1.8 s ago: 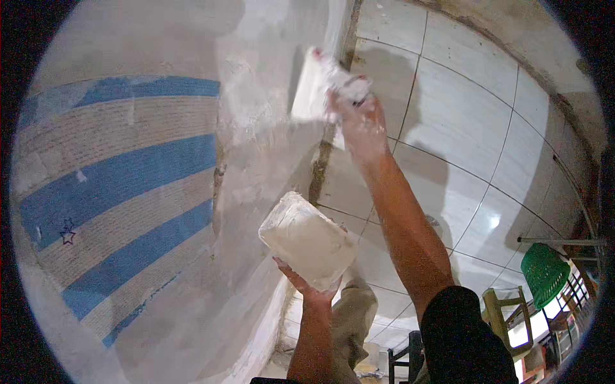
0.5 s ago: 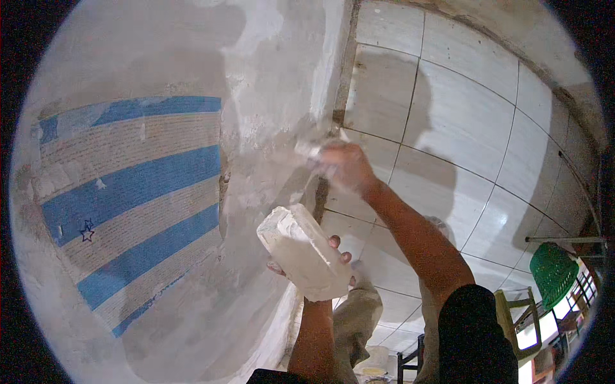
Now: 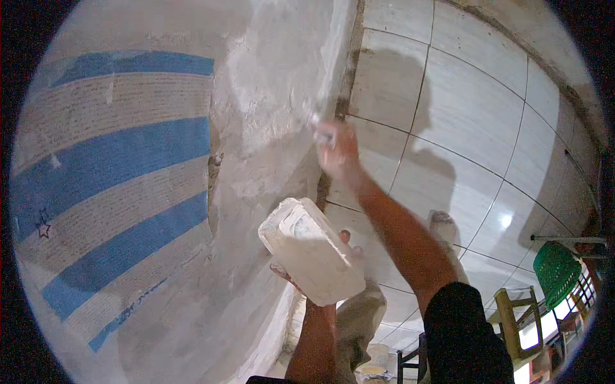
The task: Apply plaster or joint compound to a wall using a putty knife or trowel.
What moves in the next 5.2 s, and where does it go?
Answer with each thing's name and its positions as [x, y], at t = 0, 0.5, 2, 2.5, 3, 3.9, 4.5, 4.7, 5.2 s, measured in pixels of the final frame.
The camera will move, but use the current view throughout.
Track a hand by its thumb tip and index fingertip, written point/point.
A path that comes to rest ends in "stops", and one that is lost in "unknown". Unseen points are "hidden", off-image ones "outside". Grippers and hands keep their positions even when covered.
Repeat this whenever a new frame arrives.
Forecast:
white rectangular plaster tub: [311, 251] [316, 246] hidden [334, 294] [329, 296] [332, 279] [330, 281] [324, 284] [324, 282]
red plaster-covered putty knife: [320, 128] [353, 70] [223, 245] [333, 176] [306, 238] [316, 127] [330, 135] [350, 99] [312, 165]
left hand: [273, 269]/[304, 227] [281, 268]/[312, 224] [325, 300]/[334, 283] [312, 309]/[325, 284] [310, 309]/[325, 288] [309, 297]/[328, 268] [304, 303]/[322, 270] stops
right hand: [322, 134]/[322, 122] [363, 83]/[357, 77] [260, 259]/[253, 244] [339, 194]/[334, 184] [317, 250]/[314, 238] [333, 143]/[329, 133] [345, 153]/[339, 138] [357, 123]/[358, 108] [313, 187]/[305, 164]

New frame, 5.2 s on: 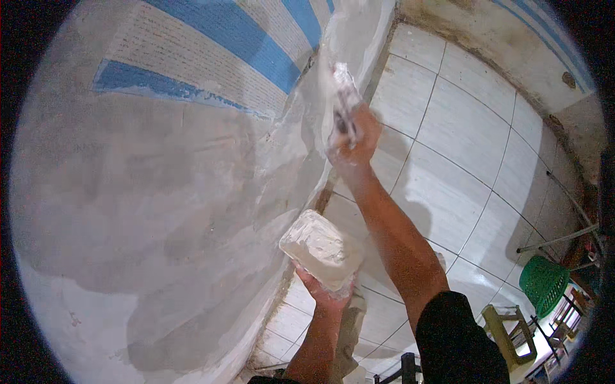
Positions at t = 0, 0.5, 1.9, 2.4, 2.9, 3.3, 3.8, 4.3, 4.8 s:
white rectangular plaster tub: [320, 250] [323, 249] [322, 249] [325, 247] [327, 247] [328, 247] [329, 246] [321, 255] [261, 302]
red plaster-covered putty knife: [343, 96] [312, 91] [299, 122] [317, 114] [315, 120] [291, 119] [273, 96] [328, 92] [295, 170]
left hand: [294, 267]/[316, 238] [298, 265]/[315, 239] [296, 266]/[320, 237] [296, 264]/[318, 235] [298, 263]/[322, 234] [302, 268]/[319, 235] [298, 259]/[328, 231] [289, 272]/[314, 241] [216, 313]/[264, 279]
right hand: [340, 112]/[337, 97] [328, 117]/[327, 105] [316, 157]/[315, 144] [330, 147]/[329, 136] [335, 156]/[332, 145] [311, 147]/[304, 137] [297, 135]/[291, 113] [349, 119]/[343, 100] [312, 189]/[303, 174]

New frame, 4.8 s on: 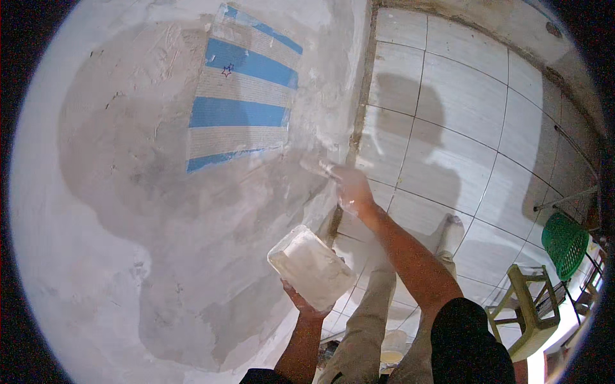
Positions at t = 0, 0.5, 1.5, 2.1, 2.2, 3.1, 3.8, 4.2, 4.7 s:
white rectangular plaster tub: [310, 268] [304, 276] [285, 360] outside outside outside [243, 328] [254, 336] [247, 339]
red plaster-covered putty knife: [320, 168] [301, 188] outside hidden hidden outside [278, 144] [240, 146] [277, 143]
left hand: [281, 280]/[311, 251] [274, 289]/[297, 266] [252, 363]/[280, 339] outside outside outside/[244, 374] [215, 343]/[234, 313] [227, 353]/[245, 321] [222, 358]/[240, 324]
right hand: [336, 180]/[326, 169] [316, 204]/[309, 189] outside unknown

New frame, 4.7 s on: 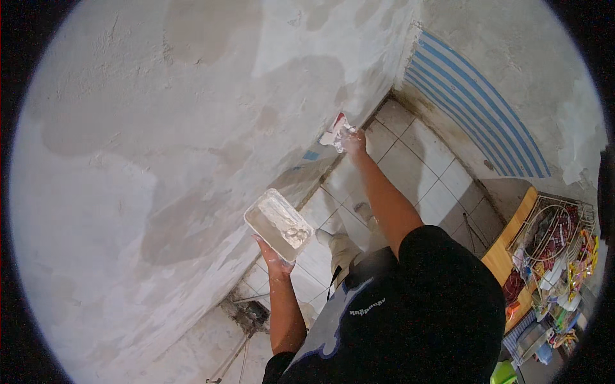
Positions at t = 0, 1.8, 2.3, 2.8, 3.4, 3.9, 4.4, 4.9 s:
white rectangular plaster tub: [279, 225] [265, 243] [279, 216] [301, 178] [310, 181] [310, 188] [305, 190] [301, 193]
red plaster-covered putty knife: [336, 133] [315, 152] [297, 168] [343, 165] [388, 140] [355, 126] [362, 121] [344, 121]
left hand: [254, 235]/[271, 216] [247, 253]/[259, 234] unknown
right hand: [337, 132]/[339, 136] [322, 148]/[314, 147] [304, 173]/[306, 163] [354, 179]/[353, 158] [400, 138]/[399, 136] [361, 123]/[354, 123] [372, 116]/[367, 118] [348, 120]/[345, 122]

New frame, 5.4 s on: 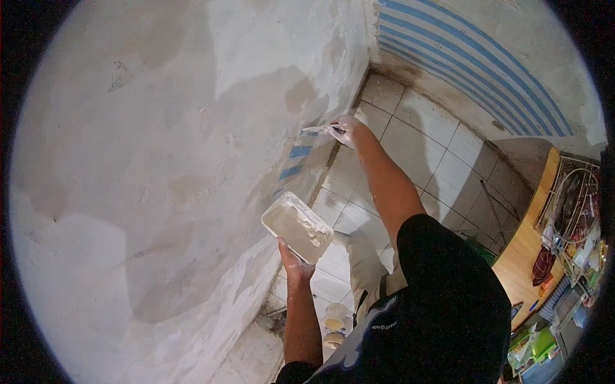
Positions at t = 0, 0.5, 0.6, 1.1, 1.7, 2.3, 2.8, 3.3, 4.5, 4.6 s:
white rectangular plaster tub: [298, 228] [300, 224] [308, 218] [301, 227] [313, 220] [308, 225] [311, 219] [312, 228] [306, 281] [305, 282]
red plaster-covered putty knife: [322, 130] [347, 121] [359, 115] [338, 127] [342, 109] [339, 126] [355, 108] [333, 120] [304, 301] [305, 300]
left hand: [277, 238]/[292, 223] [279, 235]/[295, 221] [285, 229]/[301, 214] [282, 233]/[297, 221] [292, 228]/[308, 215] [289, 230]/[305, 219] [290, 228]/[306, 214] [288, 236]/[304, 220] [269, 286]/[303, 259] [266, 287]/[303, 259]
right hand: [329, 118]/[324, 124] [351, 115]/[345, 114] [368, 112]/[362, 111] [349, 123]/[348, 119] [338, 109]/[342, 102] [345, 126]/[346, 121] [361, 115]/[364, 107] [334, 127]/[331, 122] [310, 316]/[325, 301] [310, 315]/[324, 299]

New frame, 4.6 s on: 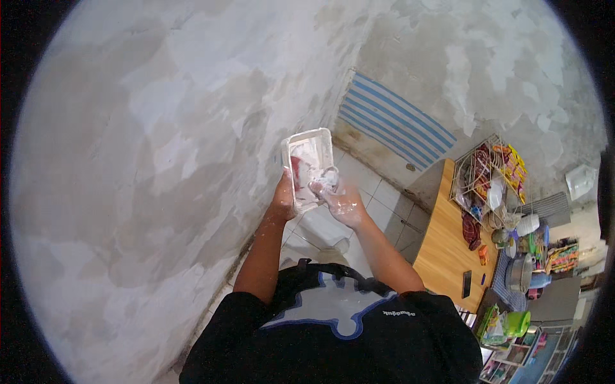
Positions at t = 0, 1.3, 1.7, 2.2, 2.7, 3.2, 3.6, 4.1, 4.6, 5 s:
white rectangular plaster tub: [309, 166] [241, 233] [244, 235] [240, 240] [237, 238] [237, 246] [243, 251] [248, 252] [249, 245] [248, 239]
red plaster-covered putty knife: [309, 179] [282, 196] [269, 180] [275, 193] [252, 203] [264, 221] [264, 205] [275, 210] [260, 223] [259, 204]
left hand: [284, 165]/[306, 157] [227, 228]/[239, 227] [233, 232]/[240, 230] [228, 237]/[237, 237] [224, 234]/[233, 230] [229, 243]/[236, 242] [236, 252]/[243, 251] [237, 253]/[241, 252] [240, 244]/[246, 242] [240, 238]/[242, 236]
right hand: [316, 183]/[319, 186] [282, 201]/[280, 201] [268, 190]/[265, 189] [286, 194]/[281, 191] [252, 206]/[255, 201] [274, 222]/[270, 220] [261, 211]/[262, 209] [273, 213]/[273, 211] [262, 231]/[262, 226] [262, 209]/[262, 205]

